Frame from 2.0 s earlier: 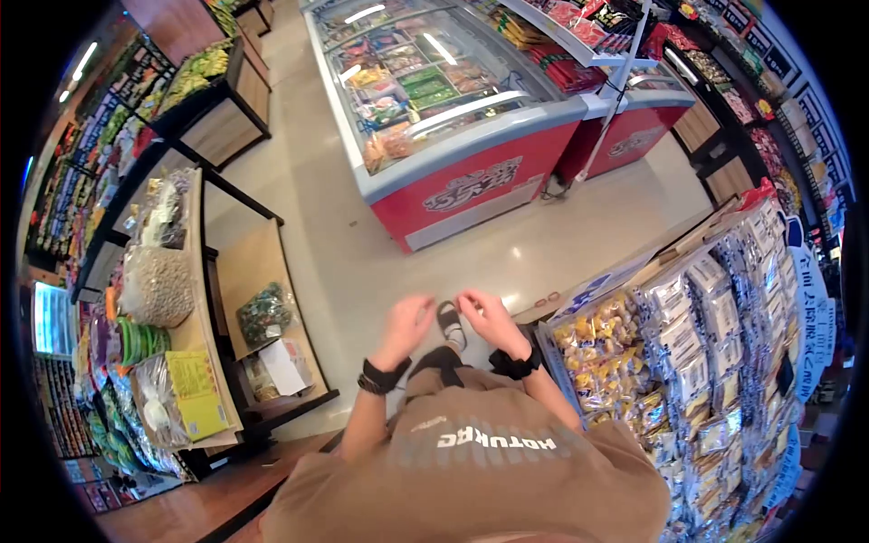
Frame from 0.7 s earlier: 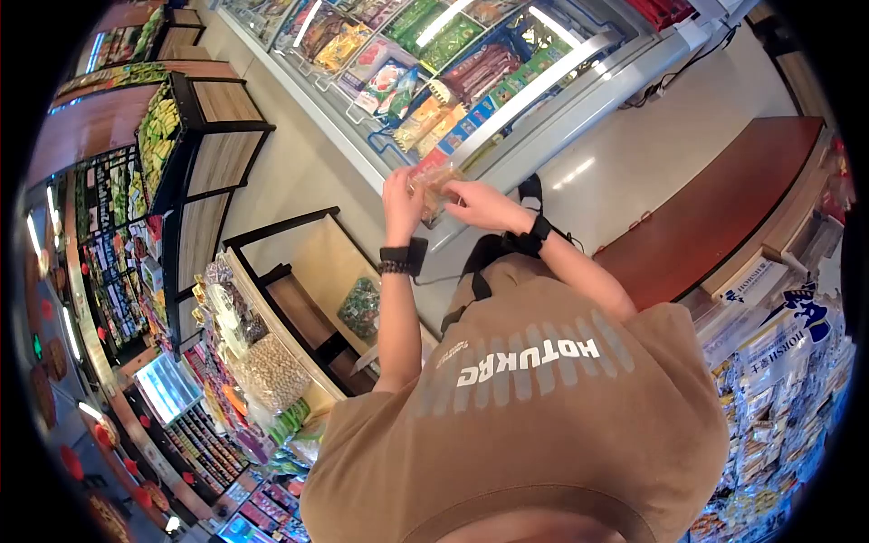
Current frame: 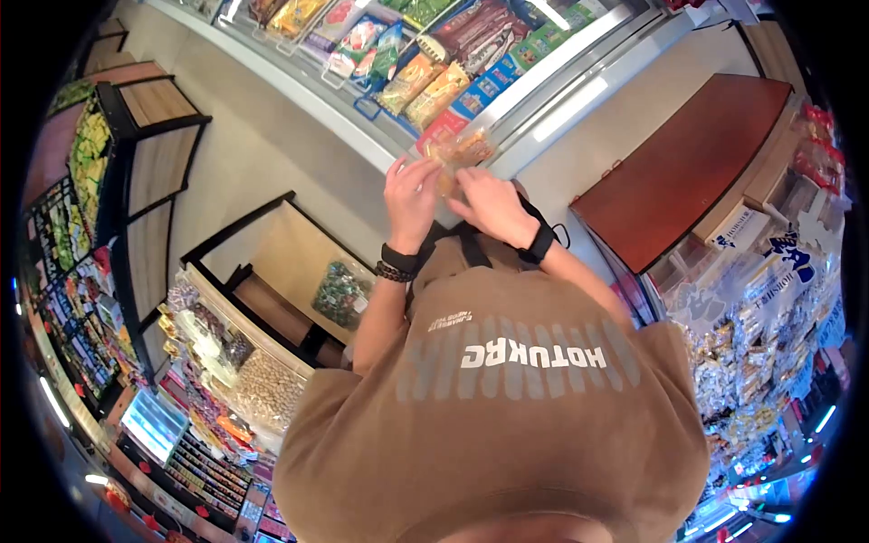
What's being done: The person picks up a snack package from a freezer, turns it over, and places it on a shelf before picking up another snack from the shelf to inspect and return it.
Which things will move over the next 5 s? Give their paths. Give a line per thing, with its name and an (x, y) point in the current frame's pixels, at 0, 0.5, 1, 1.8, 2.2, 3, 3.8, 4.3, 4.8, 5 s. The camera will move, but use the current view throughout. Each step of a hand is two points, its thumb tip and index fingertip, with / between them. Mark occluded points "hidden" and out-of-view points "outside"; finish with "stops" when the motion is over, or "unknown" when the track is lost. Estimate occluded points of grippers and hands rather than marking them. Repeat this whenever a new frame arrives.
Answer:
clear-wrapped waffle snack pack: (445, 179) (486, 206) (538, 276) (571, 396) (599, 423) (619, 443) (635, 459) (651, 461) (660, 459) (660, 460)
left hand: (437, 166)/(438, 161) (479, 207)/(481, 198) (536, 290)/(550, 238) (561, 401)/(573, 391) (610, 426)/(615, 424) (634, 443)/(632, 442) (643, 461)/(644, 457) (658, 467)/(659, 463) stops
right hand: (453, 204)/(464, 186) (486, 229)/(504, 195) (539, 297)/(555, 280) (567, 406)/(576, 404) (595, 429)/(599, 426) (617, 456)/(619, 452) (629, 467)/(631, 462) (651, 465)/(651, 463) (660, 460)/(659, 460) (660, 460)/(660, 461)

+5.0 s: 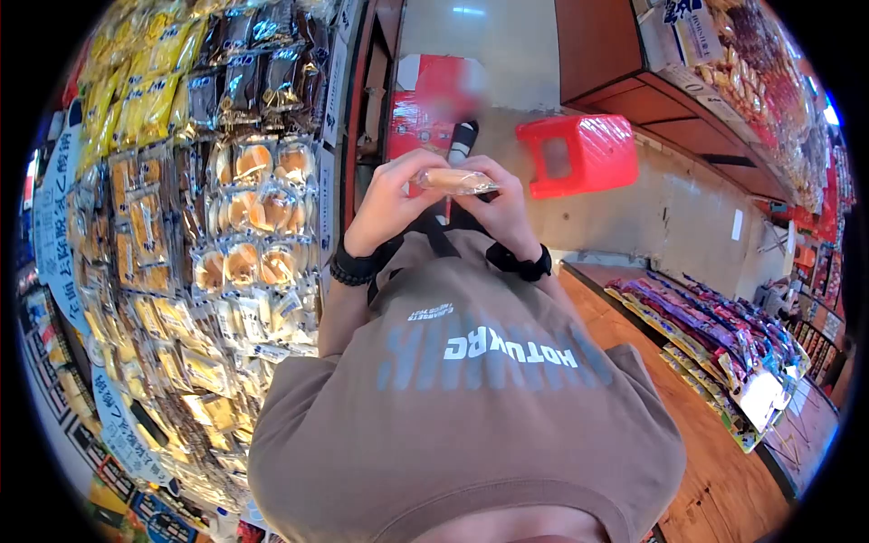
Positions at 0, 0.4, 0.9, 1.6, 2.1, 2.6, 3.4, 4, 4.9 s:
clear-wrapped waffle snack pack: (455, 181) (475, 71) outside outside outside outside outside outside outside
left hand: (445, 188)/(445, 163) (461, 69)/(469, 54) outside outside outside outside unknown
right hand: (455, 187)/(459, 163) (481, 75)/(484, 55) (499, 3)/outside outside outside outside outside outside outside

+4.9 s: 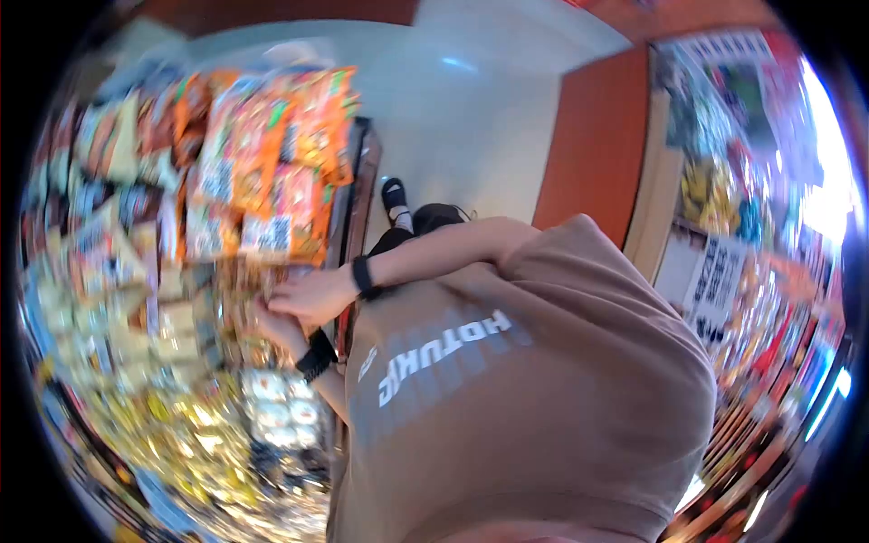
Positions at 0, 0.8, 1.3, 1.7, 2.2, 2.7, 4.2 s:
left hand: (256, 296)/(259, 285) (255, 284)/(242, 279) (263, 289)/(247, 282) (305, 318)/(288, 318) (349, 401)/(345, 400) (400, 452)/(396, 453) (406, 521)/(404, 523)
right hand: (304, 319)/(278, 306) (276, 300)/(267, 291) (292, 312)/(282, 304) (376, 348)/(368, 344) (387, 370)/(379, 367) (387, 423)/(386, 423) (396, 528)/(399, 526)

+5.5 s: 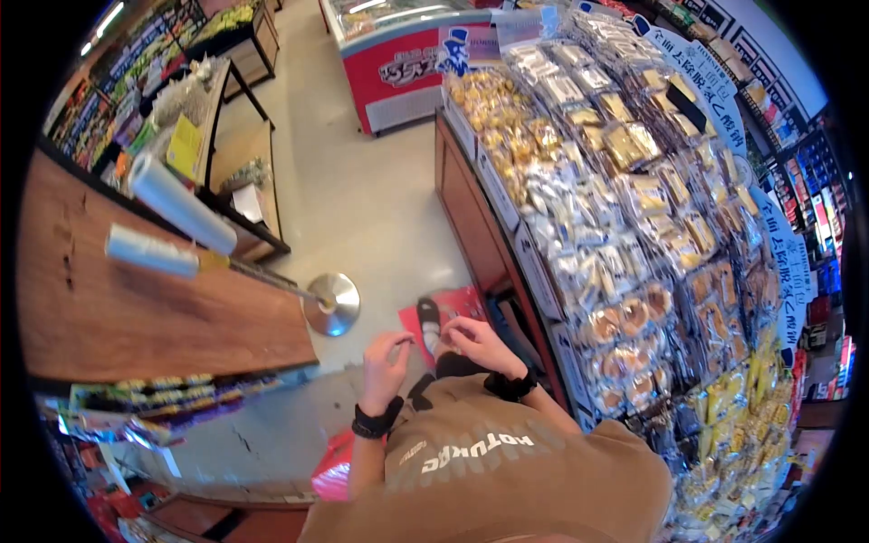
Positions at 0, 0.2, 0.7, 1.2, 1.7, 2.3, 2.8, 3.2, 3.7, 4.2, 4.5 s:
left hand: (406, 339)/(409, 335) (377, 287)/(379, 281) (350, 199)/(352, 195) (322, 101)/(323, 99) (312, 81)/(314, 79) (320, 37)/(322, 35) (341, 25)/(343, 24) (352, 20)/(353, 17) (360, 24)/(361, 23) (360, 21)/(361, 22) (363, 8)/(365, 7)
right hand: (452, 328)/(445, 330) (385, 270)/(381, 274) (379, 203)/(376, 208) (333, 104)/(331, 108) (320, 78)/(318, 82) (325, 34)/(324, 38) (349, 24)/(348, 28) (366, 26)/(374, 23) (369, 30)/(380, 25) (375, 26)/(378, 26) (378, 10)/(379, 12)

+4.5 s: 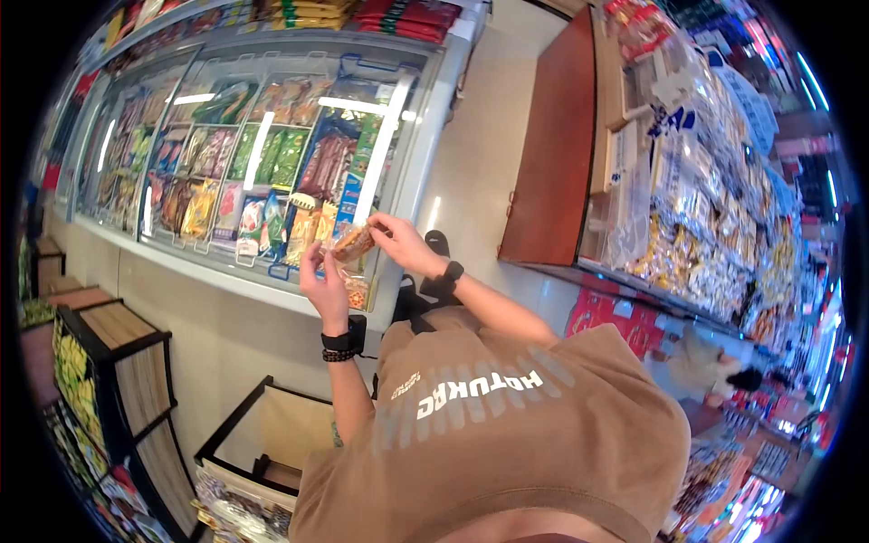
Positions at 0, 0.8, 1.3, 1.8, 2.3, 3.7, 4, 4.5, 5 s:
clear-wrapped waffle snack pack: (353, 244) (409, 263) (507, 292) (581, 355) (624, 348) (677, 389) (681, 392) (706, 382) (714, 378)
left hand: (327, 251)/(318, 240) (401, 255)/(400, 246) (517, 293)/(514, 277) (598, 364)/(599, 356) (637, 354)/(643, 342) (688, 384)/(685, 382) (696, 383)/(692, 381) (719, 372)/(718, 370) (726, 375)/(724, 375)
right hand: (371, 226)/(368, 224) (434, 276)/(430, 267) (540, 320)/(533, 311) (600, 365)/(595, 353) (642, 358)/(634, 352) (689, 402)/(686, 396) (692, 400)/(691, 395) (714, 387)/(712, 383) (721, 387)/(720, 383)

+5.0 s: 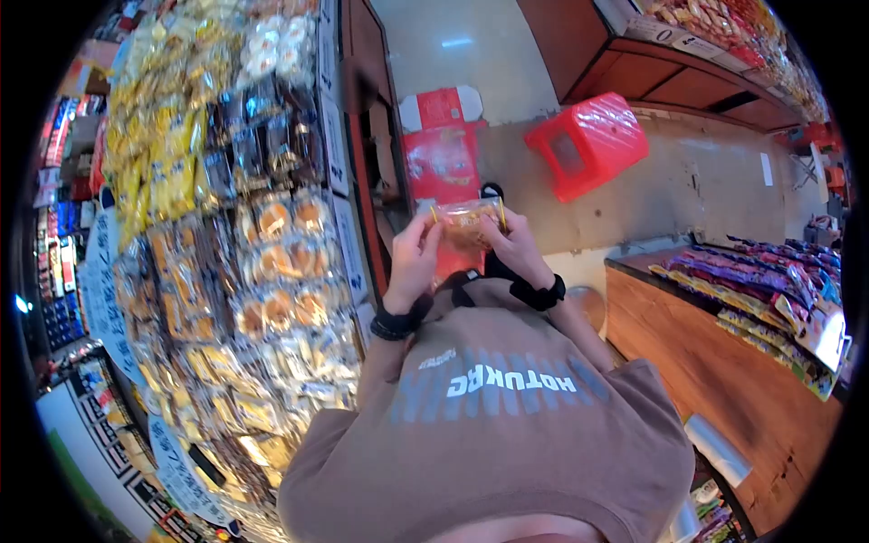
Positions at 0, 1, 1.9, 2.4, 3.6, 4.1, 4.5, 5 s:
clear-wrapped waffle snack pack: (467, 224) (417, 27) outside outside outside hidden hidden hidden
left hand: (441, 222)/(445, 220) (387, 25)/(390, 24) outside outside outside (297, 10)/(285, 15) (324, 27)/(315, 37) (421, 56)/(417, 69)
right hand: (482, 214)/(473, 210) (434, 28)/(433, 27) outside outside outside (292, 5)/(291, 9) (349, 38)/(345, 48) (426, 61)/(433, 56)

